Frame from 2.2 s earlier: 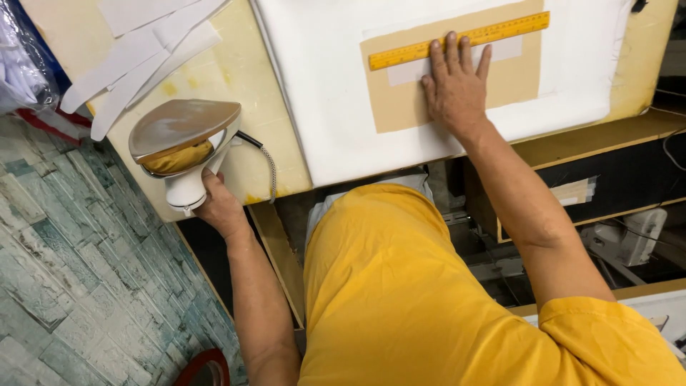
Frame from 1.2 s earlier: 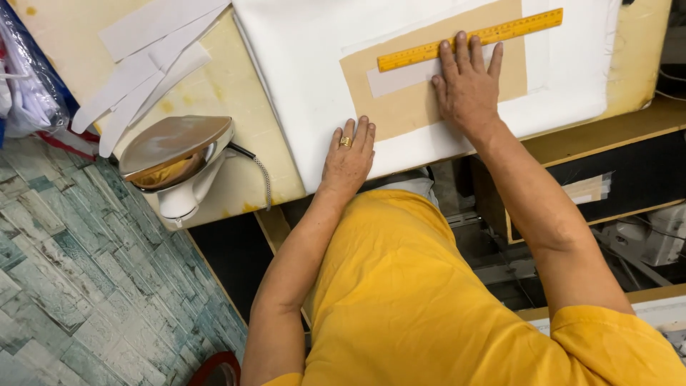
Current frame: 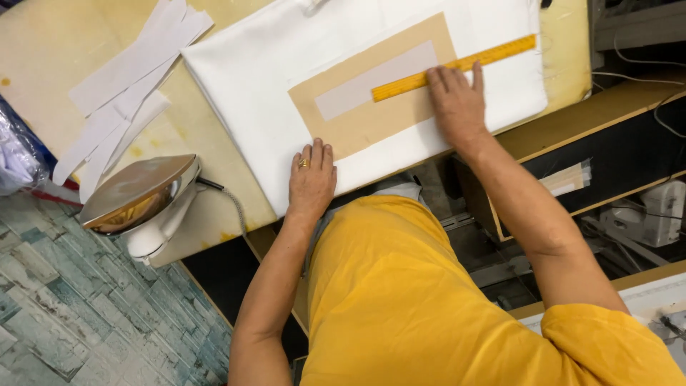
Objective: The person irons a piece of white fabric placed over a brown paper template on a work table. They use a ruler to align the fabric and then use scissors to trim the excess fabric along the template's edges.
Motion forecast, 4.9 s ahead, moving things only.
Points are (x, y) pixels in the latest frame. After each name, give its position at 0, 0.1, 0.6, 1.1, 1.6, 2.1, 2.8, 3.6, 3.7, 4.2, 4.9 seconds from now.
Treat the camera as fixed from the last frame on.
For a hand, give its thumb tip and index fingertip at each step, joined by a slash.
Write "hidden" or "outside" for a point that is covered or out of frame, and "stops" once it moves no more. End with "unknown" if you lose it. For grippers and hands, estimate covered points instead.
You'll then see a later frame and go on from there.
yellow ruler: (454, 68) (482, 62) (533, 23) (537, 27) stops
tan fabric piece with white strip: (375, 86) (375, 86) (375, 86) (389, 91) (386, 90) (367, 103) (399, 74) (415, 71) (430, 67) (411, 109) (403, 94)
left hand: (331, 163)/(326, 144) (329, 151)/(321, 129) (322, 101)/(308, 76) (319, 98)/(314, 91) (388, 84)/(376, 87) (369, 80)/(365, 89) (383, 123)/(387, 110) (411, 148)/(411, 141) (437, 145)/(434, 137) (383, 103)/(383, 77) (329, 108)/(330, 102)
right hand: (437, 89)/(431, 70) (464, 73)/(459, 62) (510, 21)/(513, 13) (439, 33)/(446, 27) (448, 43)/(440, 39) (436, 84)/(433, 62) (427, 93)/(416, 82) (437, 110)/(443, 104) (433, 99)/(436, 98) (439, 76)/(428, 82) (379, 82)/(371, 84)

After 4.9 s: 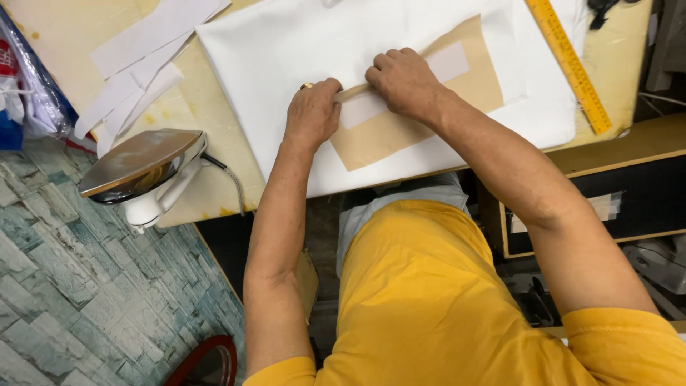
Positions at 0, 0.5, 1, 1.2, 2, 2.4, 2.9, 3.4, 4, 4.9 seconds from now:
chrome iron with white handle: (146, 174) (146, 174) (146, 174) (146, 174) (146, 174) (146, 174) (146, 174) (149, 174) (253, 131) (292, 106)
tan fabric piece with white strip: (413, 99) (410, 99) (409, 101) (408, 103) (411, 106) (408, 117) stops
left hand: (331, 104)/(333, 98) (328, 106)/(328, 106) (312, 110)/(324, 115) (313, 112)/(327, 116) (342, 141)/(336, 119) (342, 144)/(337, 119) (289, 185)/(284, 165) (167, 195)/(179, 192) (248, 140)/(234, 134) (293, 111)/(268, 104)
right hand: (389, 83)/(380, 83) (383, 90)/(372, 90) (377, 91)/(375, 95) (376, 92)/(371, 96) (354, 126)/(355, 97) (352, 134)/(353, 102) (352, 141)/(350, 107) stops

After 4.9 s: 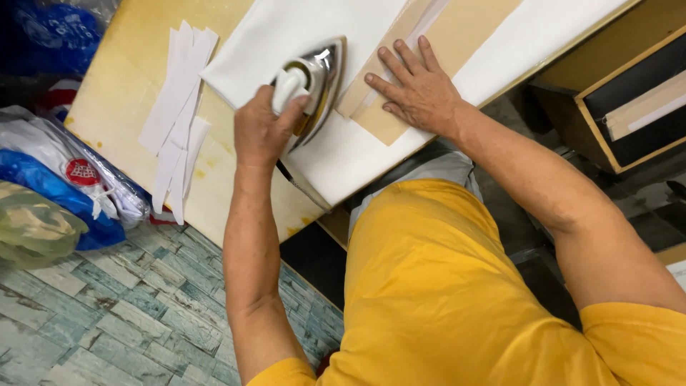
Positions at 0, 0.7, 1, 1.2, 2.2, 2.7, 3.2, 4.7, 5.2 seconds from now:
chrome iron with white handle: (303, 94) (315, 93) (315, 93) (316, 90) (328, 84) (326, 82) (332, 76) (352, 53) (363, 44)
left hand: (307, 100)/(283, 106) (321, 103)/(288, 110) (331, 110)/(294, 110) (328, 103)/(293, 105) (349, 95)/(310, 102) (347, 96)/(309, 102) (356, 86)/(317, 97) (378, 62)/(339, 80) (386, 54)/(346, 70)
right hand: (385, 110)/(365, 77) (385, 109)/(365, 76) (385, 108)/(367, 74) (386, 107)/(377, 65) (398, 75)/(388, 55) (405, 20)/(393, 16) (416, 20)/(404, 16) outside outside

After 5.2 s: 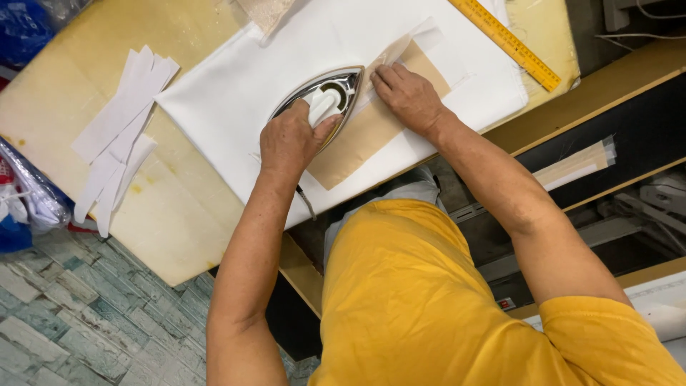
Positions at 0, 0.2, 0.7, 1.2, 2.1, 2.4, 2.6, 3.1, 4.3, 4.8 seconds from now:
chrome iron with white handle: (318, 107) (318, 106) (321, 106) (317, 110) (326, 92) (330, 93) (329, 94) (313, 110) (337, 84) (347, 78)
left hand: (338, 117)/(301, 123) (337, 119)/(305, 121) (337, 117)/(300, 122) (336, 117)/(302, 121) (349, 107)/(312, 113) (352, 108)/(315, 111) (351, 108)/(315, 111) (332, 124)/(297, 128) (356, 95)/(317, 98) (363, 90)/(328, 90)
right hand: (386, 78)/(375, 72) (387, 88)/(380, 77) (384, 46)/(399, 65) (392, 55)/(403, 64) (392, 55)/(404, 68) (394, 54)/(405, 70) (398, 55)/(410, 71) (399, 56)/(411, 71) (397, 56)/(409, 70) (400, 49)/(412, 66)

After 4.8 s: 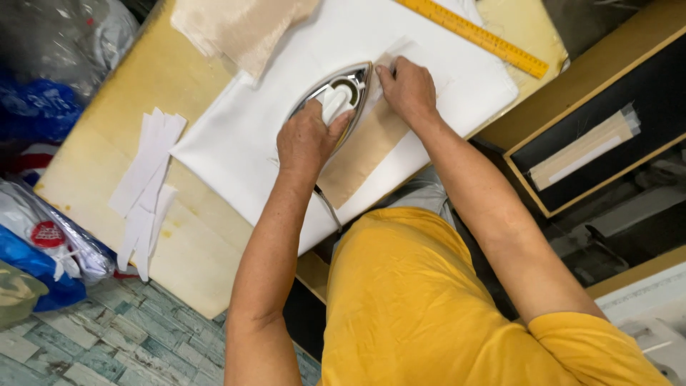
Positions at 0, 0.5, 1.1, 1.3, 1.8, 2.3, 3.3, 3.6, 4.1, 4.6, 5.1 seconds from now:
chrome iron with white handle: (332, 105) (330, 109) (334, 112) (336, 107) (334, 104) (314, 124) (327, 104) (336, 97) (349, 84) (360, 83) (361, 87)
left hand: (349, 113)/(317, 118) (350, 117)/(320, 122) (352, 114)/(323, 118) (353, 113)/(323, 117) (351, 115)/(320, 116) (333, 134)/(301, 143) (347, 117)/(312, 126) (352, 109)/(321, 115) (365, 95)/(335, 100) (381, 93)/(346, 102) (387, 90)/(352, 105)
right hand: (380, 67)/(396, 80) (387, 75)/(395, 76) (388, 74)/(397, 75) (390, 74)/(397, 78) (388, 74)/(398, 77) (390, 71)/(402, 83) (390, 71)/(402, 82) (392, 73)/(398, 80) (396, 73)/(398, 79) (454, 58)/(455, 49) (481, 54)/(489, 29)

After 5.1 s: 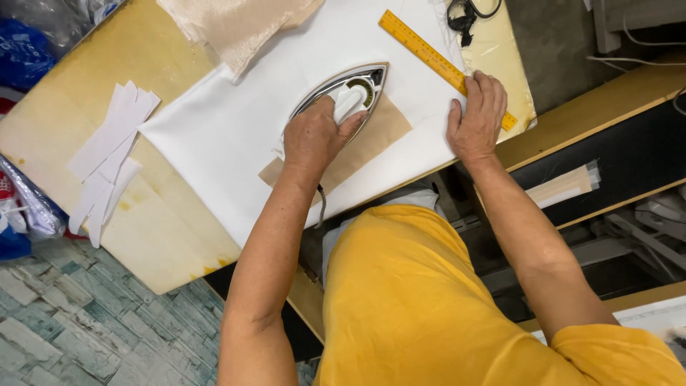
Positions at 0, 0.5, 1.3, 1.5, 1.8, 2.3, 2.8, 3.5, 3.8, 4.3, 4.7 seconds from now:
chrome iron with white handle: (338, 107) (330, 118) (330, 112) (331, 114) (332, 118) (325, 133) (325, 138) (329, 145) (326, 155) (317, 179) (270, 222)
yellow ruler: (447, 70) (447, 70) (447, 70) (447, 70) (447, 70) (442, 61) (442, 63) (395, 57) (370, 62) (371, 70) (381, 70)
left hand: (362, 116)/(327, 122) (365, 117)/(334, 119) (368, 111)/(332, 119) (369, 113)/(334, 120) (370, 118)/(336, 126) (365, 126)/(338, 133) (363, 134)/(338, 142) (370, 141)/(337, 156) (366, 153)/(335, 166) (351, 183)/(322, 196) (292, 217)/(276, 228)
right hand: (457, 99)/(468, 78) (454, 103)/(464, 81) (461, 18)/outside (462, 18)/outside (454, 6)/outside (447, 85)/(450, 55) (447, 81)/(442, 56) (400, 66)/(379, 54) (364, 71)/(348, 69) (362, 88)/(348, 80) (376, 93)/(358, 81)

